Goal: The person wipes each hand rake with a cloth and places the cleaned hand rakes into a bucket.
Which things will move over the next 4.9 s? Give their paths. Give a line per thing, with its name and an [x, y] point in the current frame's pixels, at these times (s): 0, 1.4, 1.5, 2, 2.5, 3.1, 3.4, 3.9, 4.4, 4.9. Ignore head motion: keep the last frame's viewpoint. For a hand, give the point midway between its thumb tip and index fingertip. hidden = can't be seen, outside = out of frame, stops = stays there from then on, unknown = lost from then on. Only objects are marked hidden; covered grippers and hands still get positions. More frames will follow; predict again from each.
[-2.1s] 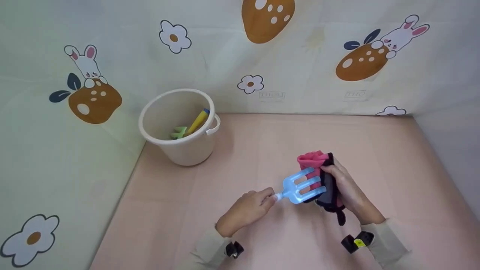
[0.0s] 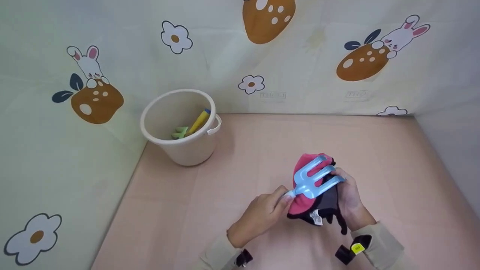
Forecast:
light blue hand rake: [295, 191] [283, 192] [284, 191] [280, 184] [248, 158] [200, 133] [185, 133] [179, 133] [176, 132] [186, 126]
pink and gray cloth: [318, 192] [328, 184] [327, 183] [318, 186] [319, 200] [323, 207] stops
left hand: [289, 202] [275, 201] [275, 201] [273, 196] [244, 173] [196, 147] [178, 143] [176, 140] [173, 133] [181, 134]
right hand: [323, 173] [325, 165] [323, 164] [314, 169] [312, 183] [315, 188] stops

